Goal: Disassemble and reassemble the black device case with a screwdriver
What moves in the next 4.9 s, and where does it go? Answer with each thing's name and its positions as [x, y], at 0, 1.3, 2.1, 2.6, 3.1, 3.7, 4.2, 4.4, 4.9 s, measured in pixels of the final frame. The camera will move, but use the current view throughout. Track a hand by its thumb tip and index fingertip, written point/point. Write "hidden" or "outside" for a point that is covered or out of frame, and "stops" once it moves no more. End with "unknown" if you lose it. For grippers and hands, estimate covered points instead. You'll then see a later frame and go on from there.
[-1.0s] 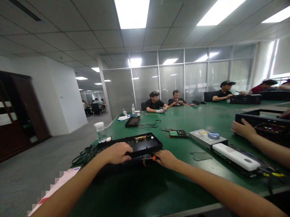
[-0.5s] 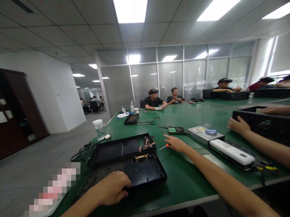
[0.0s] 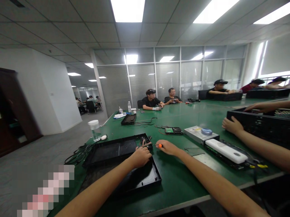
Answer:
orange-handled screwdriver: [160, 145] [162, 143] [162, 143] [162, 142] [159, 142] [158, 146] [155, 148] [149, 145] [154, 146]
left hand: [149, 160]/[150, 158] [147, 157]/[146, 159] [151, 163]/[149, 164] [148, 157]/[148, 158] [149, 158]/[149, 159] [149, 158]/[150, 156] stops
right hand: [158, 147]/[157, 148] [158, 145]/[159, 147] [158, 144]/[159, 147] [158, 144]/[159, 147] [160, 146]/[160, 144] [161, 138]/[163, 141] [155, 140]/[160, 142] [147, 142]/[150, 139] [153, 138]/[158, 142]

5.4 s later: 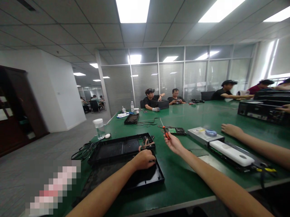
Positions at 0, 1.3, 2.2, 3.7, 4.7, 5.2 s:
orange-handled screwdriver: [165, 130] hidden [161, 145] stops
black case panel with ribbon cables: [121, 149] [123, 163] [125, 171] stops
left hand: [155, 164]/[156, 163] [131, 179]/[129, 179] [131, 155]/[132, 151] [141, 155]/[140, 156] [142, 154]/[143, 157] [152, 151]/[153, 152]

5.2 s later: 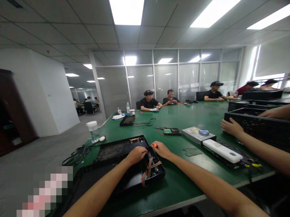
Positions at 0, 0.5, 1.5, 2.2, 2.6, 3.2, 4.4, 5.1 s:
orange-handled screwdriver: [155, 145] [158, 141] [156, 143] [157, 145] [153, 146] [149, 145] [156, 135] [167, 135]
left hand: [146, 154]/[148, 154] [147, 153]/[148, 154] [147, 154]/[149, 153] [146, 154]/[149, 154] [146, 154]/[149, 154] [146, 154]/[149, 155] [146, 154]/[148, 155] [134, 164]/[133, 162]
right hand: [153, 148]/[152, 149] [155, 143]/[156, 146] [159, 139]/[160, 141] [159, 140]/[160, 143] [156, 140]/[155, 142] [148, 139]/[151, 138] [158, 138]/[157, 139] [160, 137]/[162, 140]

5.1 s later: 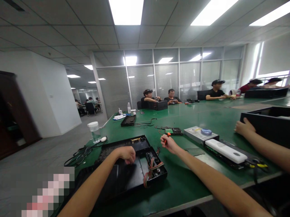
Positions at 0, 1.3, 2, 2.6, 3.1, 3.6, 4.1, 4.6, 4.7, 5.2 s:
orange-handled screwdriver: [168, 134] hidden [160, 147] [157, 149] [159, 147] [160, 145] [158, 138] [161, 141] [159, 143] [158, 145]
black case panel with small tan circuit board: [124, 145] [126, 153] [124, 174] stops
left hand: [135, 164]/[135, 162] [129, 171]/[127, 169] [135, 176]/[135, 172] [149, 159]/[148, 160] [151, 164]/[153, 166] [150, 155]/[151, 156] [149, 156]/[150, 157] [150, 156]/[152, 153] [150, 156]/[152, 152] [150, 156]/[151, 155]
right hand: [161, 137]/[163, 140] [153, 154]/[151, 152] [156, 148]/[158, 152] [153, 151]/[157, 155] [155, 149]/[158, 153] [156, 147]/[158, 152] [159, 144]/[159, 141] [164, 132]/[165, 135] [163, 134]/[164, 137] [160, 138]/[161, 139]

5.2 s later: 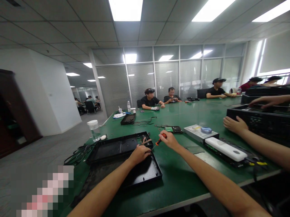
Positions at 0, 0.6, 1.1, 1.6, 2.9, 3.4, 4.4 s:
orange-handled screwdriver: [158, 143] [152, 143] [154, 144] [166, 129] [155, 138] [163, 141] [155, 148]
black case panel with ribbon cables: [119, 148] [119, 148] [119, 148] [119, 148] [115, 162] [119, 173] [116, 177]
left hand: [150, 154]/[151, 153] [150, 155]/[151, 152] [150, 155]/[151, 152] [151, 162]/[152, 165] [120, 177]/[117, 177] [124, 184]/[118, 187] [146, 153]/[148, 154]
right hand: [160, 136]/[160, 137] [149, 137]/[153, 136] [152, 137]/[157, 138] [168, 131]/[167, 133] [154, 151]/[148, 147] [159, 142]/[158, 144] [153, 151]/[155, 153]

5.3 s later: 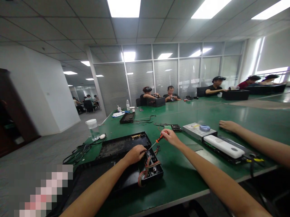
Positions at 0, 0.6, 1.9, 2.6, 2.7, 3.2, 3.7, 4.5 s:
orange-handled screwdriver: [158, 140] [155, 142] [146, 140] [151, 141] [157, 143] [166, 132] [156, 181] [154, 157]
black case panel with ribbon cables: [116, 175] [116, 175] [116, 175] [116, 175] [116, 175] [116, 175] [114, 175] [118, 162]
left hand: [145, 154]/[147, 153] [145, 153]/[147, 153] [144, 153]/[145, 155] [144, 154]/[146, 154] [144, 153]/[146, 153] [135, 156]/[135, 157] [125, 150]/[126, 148] [124, 155]/[125, 152]
right hand: [162, 133]/[161, 136] [158, 138]/[158, 139] [143, 132]/[148, 134] [153, 135]/[154, 139] [161, 133]/[160, 139] [160, 138]/[163, 137] [160, 181]/[152, 174] [156, 159]/[155, 158]

